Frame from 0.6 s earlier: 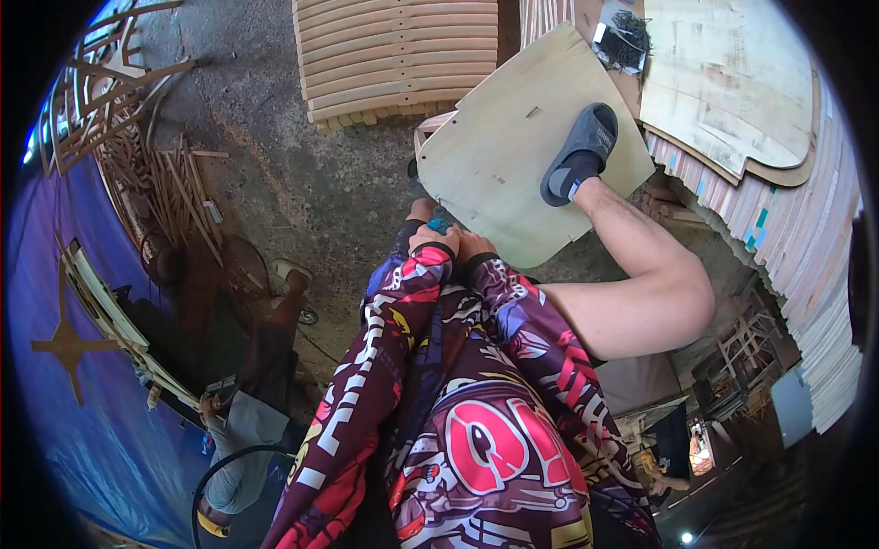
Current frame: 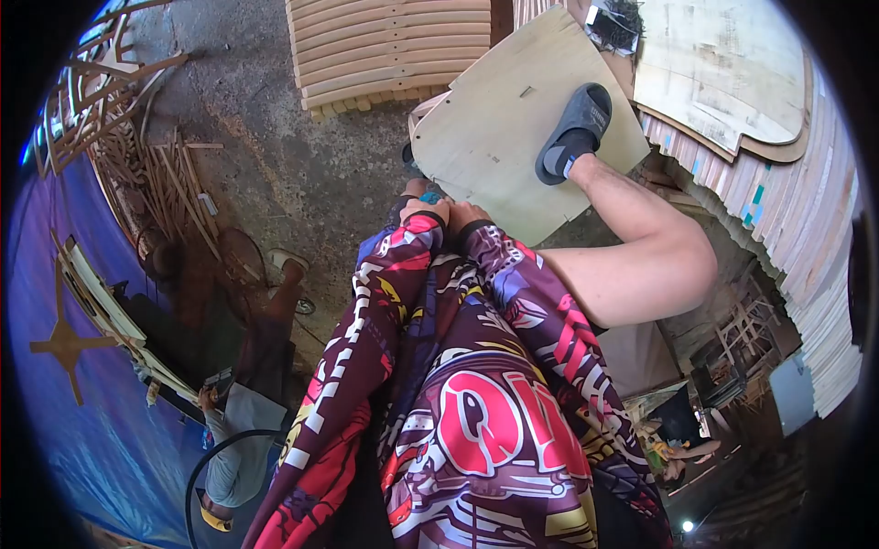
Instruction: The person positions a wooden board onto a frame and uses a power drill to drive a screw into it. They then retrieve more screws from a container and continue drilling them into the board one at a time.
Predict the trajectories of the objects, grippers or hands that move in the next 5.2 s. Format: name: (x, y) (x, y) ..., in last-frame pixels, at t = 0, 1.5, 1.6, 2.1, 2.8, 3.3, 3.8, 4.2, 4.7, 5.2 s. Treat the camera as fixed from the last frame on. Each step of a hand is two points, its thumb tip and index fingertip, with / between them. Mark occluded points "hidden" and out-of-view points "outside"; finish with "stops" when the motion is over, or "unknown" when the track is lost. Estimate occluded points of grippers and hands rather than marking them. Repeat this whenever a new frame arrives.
left hand: (440, 199)/(424, 184) (437, 197)/(415, 199) (437, 196)/(415, 198) (442, 194)/(417, 196) (440, 199)/(418, 198) stops

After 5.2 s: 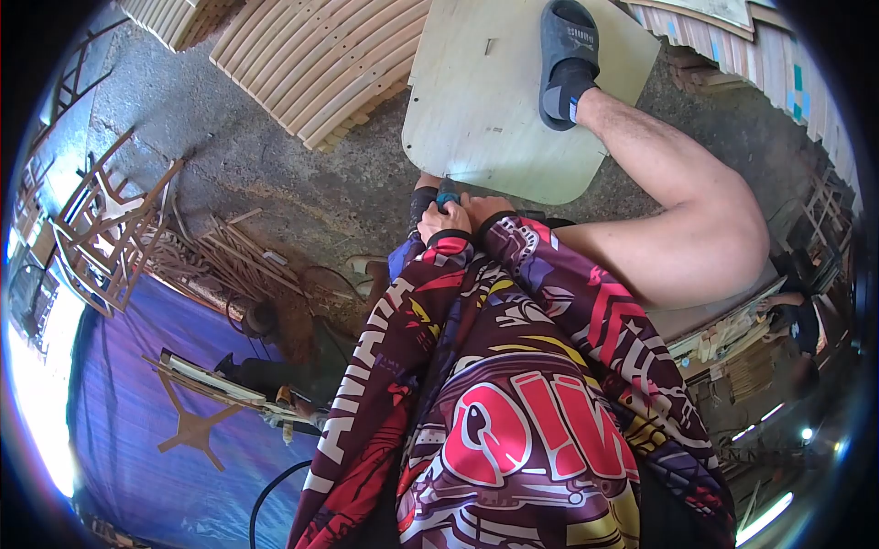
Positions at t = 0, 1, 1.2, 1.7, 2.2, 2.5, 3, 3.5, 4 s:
teal cordless power drill: (448, 202) (447, 202) (447, 202) (447, 202) (446, 199) (445, 200) (449, 200) (467, 219) (485, 204)
left hand: (443, 201)/(438, 209) (447, 204)/(432, 206) (447, 203)/(432, 205) (448, 202)/(434, 205) (440, 197)/(432, 202) (441, 197)/(430, 200) (448, 197)/(433, 203) (427, 191)/(433, 201) (447, 172)/(447, 179)
right hand: (460, 217)/(467, 205) (459, 215)/(468, 203) (460, 214)/(469, 203) (460, 213)/(470, 201) (459, 209)/(464, 190) (458, 213)/(468, 201) (458, 211)/(469, 201) (486, 229)/(484, 197) (484, 225)/(500, 192)

